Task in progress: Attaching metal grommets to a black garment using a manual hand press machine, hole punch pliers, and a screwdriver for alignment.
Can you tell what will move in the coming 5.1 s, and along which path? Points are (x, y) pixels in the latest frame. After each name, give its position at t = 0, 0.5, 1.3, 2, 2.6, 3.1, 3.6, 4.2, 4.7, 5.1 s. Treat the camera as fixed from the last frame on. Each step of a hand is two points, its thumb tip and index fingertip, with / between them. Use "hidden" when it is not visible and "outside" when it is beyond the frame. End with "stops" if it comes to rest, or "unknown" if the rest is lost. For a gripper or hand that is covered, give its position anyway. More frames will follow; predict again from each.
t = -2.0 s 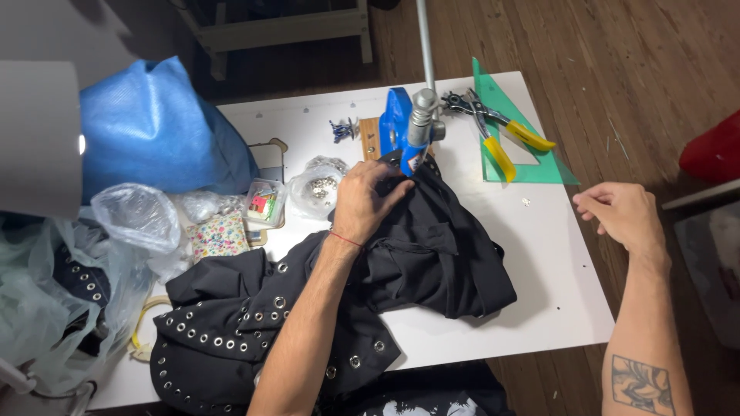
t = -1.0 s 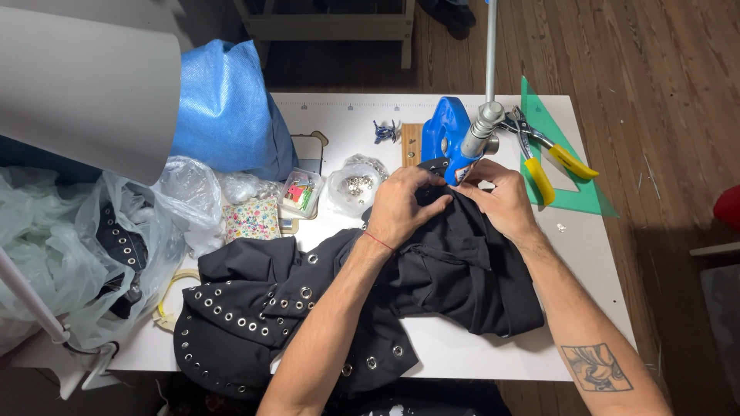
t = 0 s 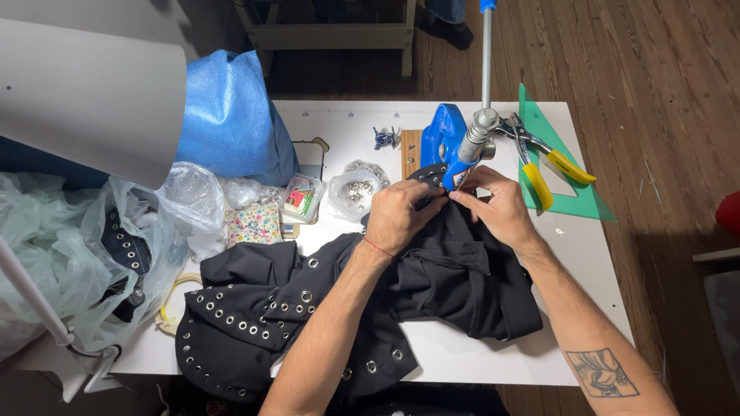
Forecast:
hand press lever with blue grip: (487, 49) (487, 49) (487, 49) (487, 49) (487, 49) (543, 98) (541, 191) (489, 38) (488, 45) (488, 45)
left hand: (443, 202)/(441, 195) (442, 201)/(440, 195) (441, 198)/(440, 196) (442, 200)/(439, 193) (453, 206)/(434, 182) (452, 207)/(433, 184) (450, 207)/(434, 189) (451, 205)/(435, 185) (450, 203)/(444, 190) (429, 197)/(415, 168)
right hand: (451, 192)/(454, 189) (452, 190)/(454, 185) (454, 188)/(456, 187) (457, 187)/(462, 182) outside outside/(595, 56) (668, 278)/(593, 264) (488, 48)/(489, 14) (463, 168)/(469, 173) (478, 159)/(469, 160)

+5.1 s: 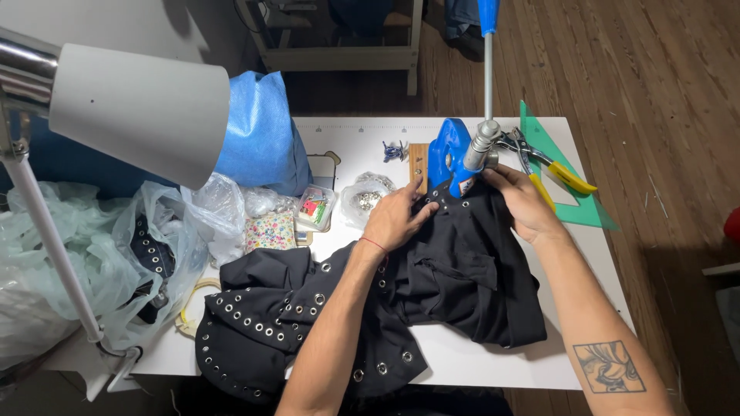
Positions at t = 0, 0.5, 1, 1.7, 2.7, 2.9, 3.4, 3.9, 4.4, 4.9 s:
black garment with grommets: (449, 277) (453, 281) (459, 298) (441, 313) (442, 304) (443, 304) (430, 302) (412, 305) stops
left hand: (434, 206)/(421, 180) (430, 215)/(426, 212) (429, 267)/(428, 259) (428, 378)/(433, 369) (445, 394)/(440, 323) (446, 388)/(452, 342) (455, 379)/(460, 371) (452, 385)/(450, 373) (444, 380)/(445, 377) (440, 358)/(446, 356)
right hand: (480, 170)/(472, 171) (490, 202)/(487, 207) (534, 268)/(537, 266) (518, 384)/(511, 389) (533, 355)/(533, 334) (568, 302)/(573, 290) (474, 268)/(465, 253) (376, 212)/(366, 211) (378, 200)/(379, 208) (405, 242)/(403, 244)

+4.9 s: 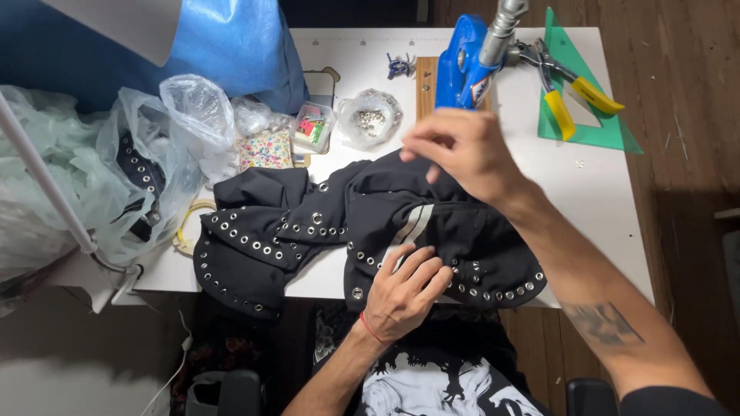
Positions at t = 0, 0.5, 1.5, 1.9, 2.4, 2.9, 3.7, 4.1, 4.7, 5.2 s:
black garment with grommets: (410, 225) (424, 231) (431, 225) (433, 223) (429, 218) (429, 197) (438, 209) (442, 207) (445, 220) (455, 194)
small metal grommet: hidden (469, 259) (467, 264) (463, 267) (455, 254) hidden hidden hidden hidden hidden
left hand: (440, 272)/(446, 271) (449, 294)/(447, 286) (439, 294)/(437, 292) (437, 284)/(448, 282) (440, 266)/(449, 255) (457, 249)/(463, 225) (478, 231)/(477, 182) (477, 221)/(475, 169) (472, 203)/(466, 160) (469, 125)/(454, 90)
right hand: (407, 148)/(404, 151) (476, 265)/(472, 256) (471, 261)/(466, 258) (465, 269)/(466, 267) (456, 320)/(456, 254) (479, 246)/(469, 234) (472, 228)/(468, 228) (472, 213)/(473, 207) (475, 183)/(467, 182) (480, 103)/(480, 109)

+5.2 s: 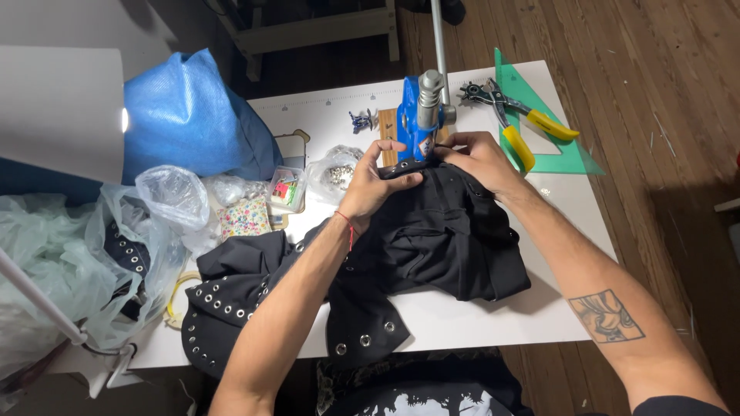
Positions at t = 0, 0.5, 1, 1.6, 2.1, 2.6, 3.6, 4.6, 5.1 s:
left hand: (426, 178)/(408, 145) (424, 168)/(407, 138) (430, 170)/(415, 141) (413, 181)/(401, 149) (420, 178)/(410, 167) (418, 179)/(408, 172) (423, 191)/(417, 169) (421, 190)/(410, 163) (419, 190)/(412, 163)
right hand: (437, 151)/(439, 156) (429, 137)/(434, 141) (431, 137)/(435, 139) (436, 148)/(440, 140) (539, 160)/(545, 159) (551, 201)/(574, 189) (430, 151)/(433, 153) (423, 167)/(426, 156) (423, 165)/(426, 156)

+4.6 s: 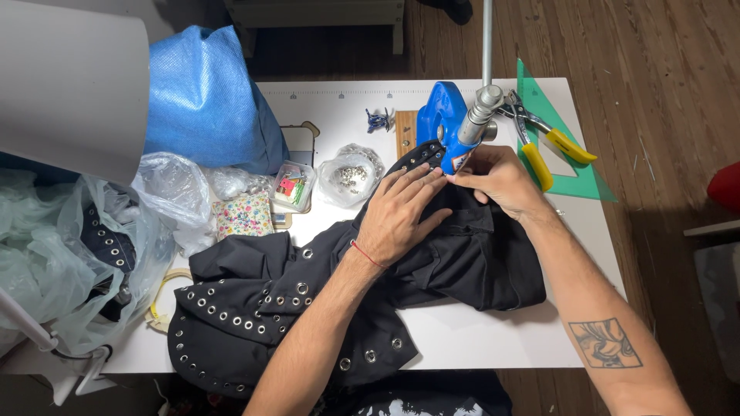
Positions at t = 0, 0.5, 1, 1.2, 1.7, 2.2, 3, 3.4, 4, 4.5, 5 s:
hand press lever with blue grip: (487, 37) (487, 37) (487, 37) (487, 37) (487, 37) (487, 37) (487, 37) (487, 37) (487, 37) (487, 37) (543, 13)
right hand: (449, 180)/(454, 169) (450, 178)/(453, 169) (450, 175)/(453, 169) (451, 174)/(454, 168) (450, 174)/(453, 167) (452, 172)/(455, 165) (448, 180)/(453, 170) (450, 180)/(455, 171) (451, 179)/(454, 173) outside outside

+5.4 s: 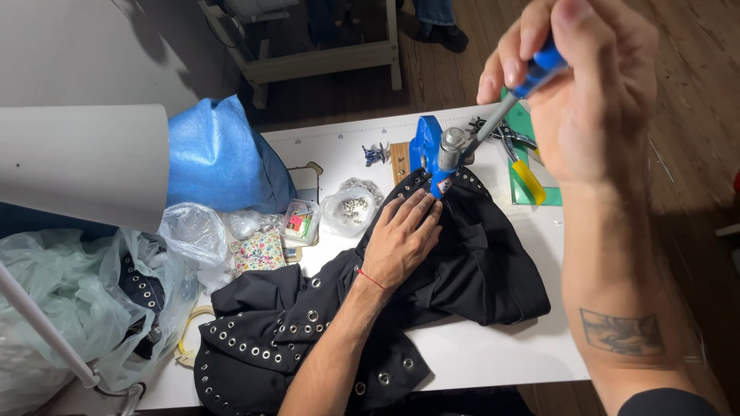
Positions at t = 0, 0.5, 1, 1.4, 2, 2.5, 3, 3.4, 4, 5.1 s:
black garment with grommets: (451, 272) (448, 268) (450, 273) (449, 269) (453, 272) (463, 287) (443, 303) (422, 305) (413, 317) (425, 317)
hand press lever with blue grip: (511, 102) (504, 174) (501, 131) (454, 62) (454, 62) (454, 62) (454, 62) (454, 62) (454, 62) hidden
left hand: (439, 224)/(439, 204) (438, 225)/(436, 207) (440, 226)/(439, 208) (438, 224)/(436, 209) (444, 230)/(443, 221) (449, 246)/(454, 199) (430, 350)/(451, 334) (451, 381)/(460, 379) (420, 371)/(432, 382) (404, 390)/(421, 411)
right hand: (559, 4)/(530, 56) (583, 198)/(564, 215) (540, 158)/(514, 105) (467, 96)/(453, 77) (481, 169)/(479, 180) (515, 215)/(489, 211) (526, 369)/(505, 360) (485, 344)/(467, 336) (371, 208)/(352, 210) (486, 336)/(483, 333)

